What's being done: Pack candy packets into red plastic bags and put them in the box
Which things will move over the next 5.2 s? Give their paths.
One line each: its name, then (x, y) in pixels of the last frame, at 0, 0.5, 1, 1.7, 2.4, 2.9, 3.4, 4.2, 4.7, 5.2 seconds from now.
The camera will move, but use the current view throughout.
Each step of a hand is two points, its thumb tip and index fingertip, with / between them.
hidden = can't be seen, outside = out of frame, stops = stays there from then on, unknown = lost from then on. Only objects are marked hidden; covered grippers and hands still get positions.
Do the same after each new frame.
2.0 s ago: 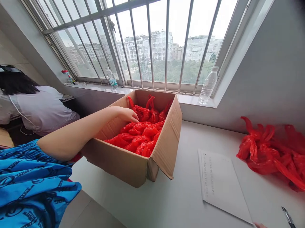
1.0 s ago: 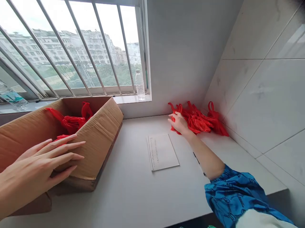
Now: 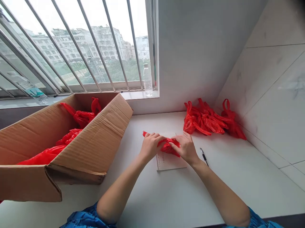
red plastic bag of candy: (168, 146) (165, 148) (167, 149) (166, 151) (172, 165) (171, 170) (172, 163) (168, 154) (171, 155) (172, 148)
left hand: (165, 141)/(167, 141) (147, 140)/(148, 139) (154, 139)/(156, 143) (143, 143)/(139, 144) (154, 162)/(148, 168) (163, 174)/(155, 178) (157, 170)/(164, 156) (167, 160)/(168, 140) (166, 160)/(158, 145) (159, 155)/(160, 142)
right hand: (171, 142)/(171, 141) (183, 145)/(182, 142) (186, 140)/(187, 143) (186, 140)/(190, 140) (189, 172)/(187, 172) (180, 177)/(188, 182) (187, 165)/(193, 163) (171, 156)/(170, 155) (181, 155)/(182, 149) (182, 144)/(181, 138)

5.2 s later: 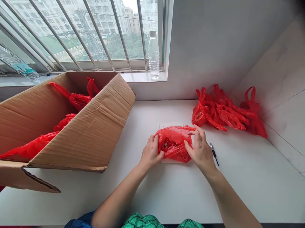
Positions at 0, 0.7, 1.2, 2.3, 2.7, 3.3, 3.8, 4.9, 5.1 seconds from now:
red polka-dot candy packet: hidden (177, 148) (176, 149) (175, 147) (175, 154) (175, 155) (175, 155) (175, 150) (175, 157)
left hand: (159, 151)/(161, 136) (163, 153)/(162, 138) (165, 148)/(169, 145) (166, 147)/(167, 149) (165, 148)/(167, 154) (163, 146)/(164, 154) (162, 145)/(162, 153) (166, 151)/(165, 144) (165, 153)/(163, 145)
right hand: (188, 142)/(187, 135) (184, 152)/(183, 140) (181, 151)/(175, 141) (184, 144)/(181, 140) (180, 145)/(182, 155) (179, 146)/(183, 156) (179, 146)/(184, 158) (182, 146)/(185, 147) (182, 153)/(187, 149)

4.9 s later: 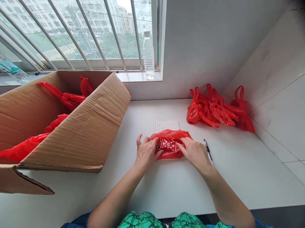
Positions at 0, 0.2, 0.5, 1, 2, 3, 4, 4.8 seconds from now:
red candy packet with black lettering: (159, 146) (159, 146) (163, 144) (166, 144) (164, 144) (163, 139) stops
dark red candy packet with white label: hidden hidden hidden hidden hidden hidden (188, 135) (166, 143)
left hand: (161, 149)/(161, 142) (161, 151)/(159, 143) (159, 149)/(161, 144) (160, 146)/(164, 138) (158, 141)/(156, 149) (157, 149)/(156, 137) (160, 145)/(163, 137) (160, 145)/(162, 149)
right hand: (177, 144)/(180, 144) (177, 150)/(182, 147) (170, 147)/(170, 139) (171, 147)/(167, 141) (171, 143)/(170, 151) (175, 144)/(173, 141) (182, 135)/(184, 136) (170, 146)/(168, 145)

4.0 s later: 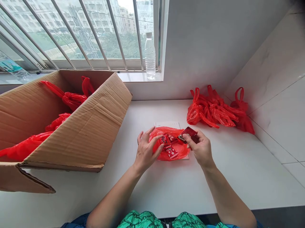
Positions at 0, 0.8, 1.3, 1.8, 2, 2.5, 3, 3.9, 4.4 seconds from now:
dark red candy packet with white label: (189, 135) (167, 143) (166, 148) (166, 150) (166, 151) (166, 148) (166, 148) (170, 141) (172, 137)
left hand: (161, 145)/(163, 137) (161, 145)/(163, 149) (162, 144)/(162, 146) (164, 145)/(163, 150) (164, 145)/(163, 150) (161, 142)/(160, 148) (159, 141)/(158, 150) (162, 145)/(164, 146) (161, 144)/(163, 138)
right hand: (183, 135)/(185, 136) (170, 146)/(169, 145) (169, 148)/(166, 149) (169, 150)/(168, 151) (169, 148)/(169, 151) (171, 144)/(170, 149) (173, 142)/(172, 148) (177, 142)/(173, 139) (179, 137)/(175, 138)

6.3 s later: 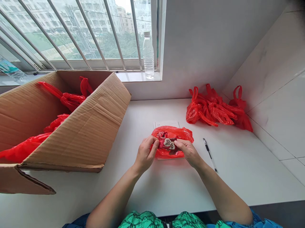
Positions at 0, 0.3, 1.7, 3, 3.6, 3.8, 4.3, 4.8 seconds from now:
red plastic bag of candy: (172, 142) (172, 142) (169, 143) (165, 153) (164, 146) (166, 147) (168, 142) (168, 141)
left hand: (158, 141)/(157, 148) (157, 141)/(157, 149) (158, 146)/(159, 140) (153, 159)/(151, 142) (143, 152)/(139, 147) (144, 155)/(141, 153) (131, 119)/(127, 107) (129, 108)/(121, 96)
right hand: (174, 141)/(168, 148) (174, 141)/(169, 149) (180, 139)/(179, 143) (177, 146)/(179, 141) (188, 146)/(190, 144) (187, 140)/(188, 128) (198, 120)/(197, 122) (206, 123)/(212, 128)

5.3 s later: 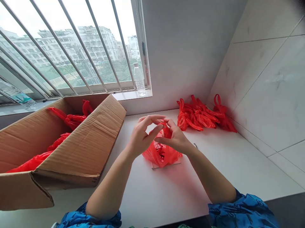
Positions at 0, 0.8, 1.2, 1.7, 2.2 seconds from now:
left hand: (162, 127)/(165, 119) (161, 136)/(163, 133) (157, 132)/(158, 131) (157, 135)/(159, 136) (139, 139)/(139, 135)
right hand: (157, 136)/(158, 124) (169, 121)/(164, 128) (163, 132)/(159, 141) (162, 137)/(169, 140) (188, 154)/(184, 149)

